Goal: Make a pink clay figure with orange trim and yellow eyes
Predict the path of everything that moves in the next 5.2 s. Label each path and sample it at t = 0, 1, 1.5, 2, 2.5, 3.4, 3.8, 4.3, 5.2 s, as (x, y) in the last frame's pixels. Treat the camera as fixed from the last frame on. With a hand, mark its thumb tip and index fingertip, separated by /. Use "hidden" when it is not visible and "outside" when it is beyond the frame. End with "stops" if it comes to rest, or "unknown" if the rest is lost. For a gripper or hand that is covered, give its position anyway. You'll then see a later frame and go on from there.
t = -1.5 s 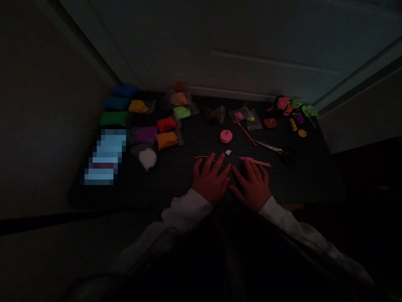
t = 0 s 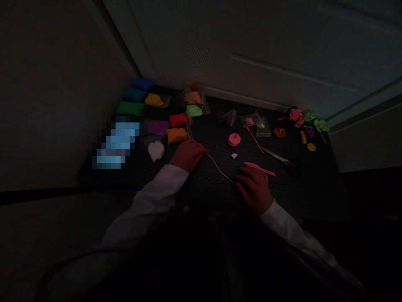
thin orange clay strand: (219, 169) (213, 170) (211, 174) (214, 171) (210, 174) (215, 166) (217, 164) (219, 163) (212, 167)
left hand: (204, 153)/(207, 153) (197, 152)/(205, 146) (190, 147)/(198, 142) (190, 146)/(197, 142) stops
right hand: (238, 186)/(235, 177) (226, 199)/(221, 177) (226, 197)/(222, 175) stops

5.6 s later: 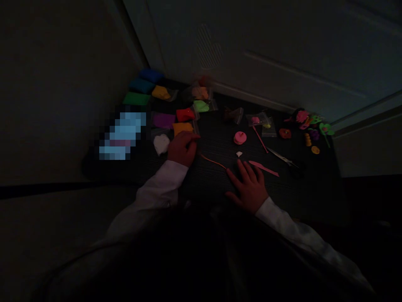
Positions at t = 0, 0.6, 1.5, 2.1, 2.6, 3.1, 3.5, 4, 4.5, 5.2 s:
thin orange clay strand: (218, 164) (221, 163) (226, 161) (221, 165) (227, 160) (225, 157) (228, 151) (246, 127) (244, 122) (241, 130)
left hand: (193, 141)/(200, 138) (193, 141)/(199, 138) (194, 141)/(200, 138) (193, 141)/(200, 138) (203, 146)/(209, 140) (221, 150)/(225, 149) (226, 150)/(226, 150) (246, 128)/(246, 126) (241, 124)/(240, 124) (234, 132)/(234, 131)

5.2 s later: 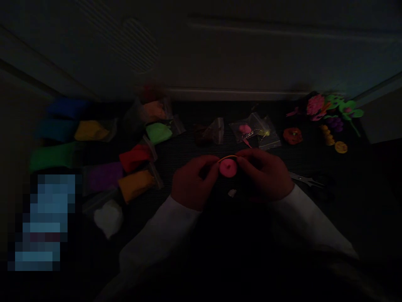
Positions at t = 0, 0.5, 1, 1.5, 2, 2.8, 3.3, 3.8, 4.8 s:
left hand: (219, 166)/(219, 160) (219, 168)/(219, 163) (218, 169)/(221, 164) (219, 171)/(221, 164) (221, 172)/(224, 160) (224, 174)/(226, 158) (224, 169)/(224, 160) (224, 168)/(225, 161) (225, 169)/(227, 159)

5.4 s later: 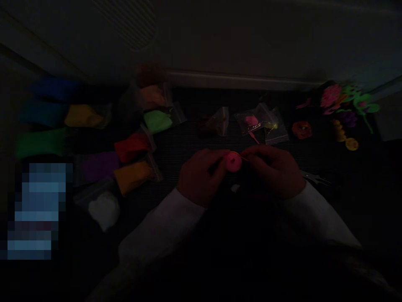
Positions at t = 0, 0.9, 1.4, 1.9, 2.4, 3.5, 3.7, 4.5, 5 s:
right hand: (250, 157)/(240, 156) (252, 158)/(243, 160) (251, 159)/(243, 161) (250, 159)/(243, 162) (250, 159)/(243, 161) (238, 166)/(241, 154) (234, 172)/(236, 149) (234, 173)/(233, 153) (235, 173)/(233, 153)

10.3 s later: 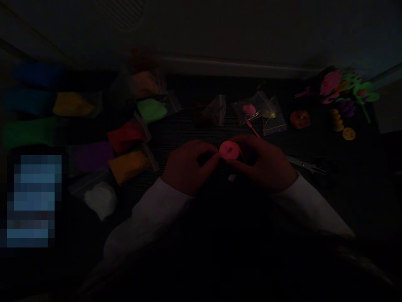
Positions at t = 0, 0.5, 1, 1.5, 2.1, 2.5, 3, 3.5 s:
round pink clay piece: (229, 151) (229, 151) (229, 151) (229, 151) (229, 151) (229, 151) (229, 150) (244, 139)

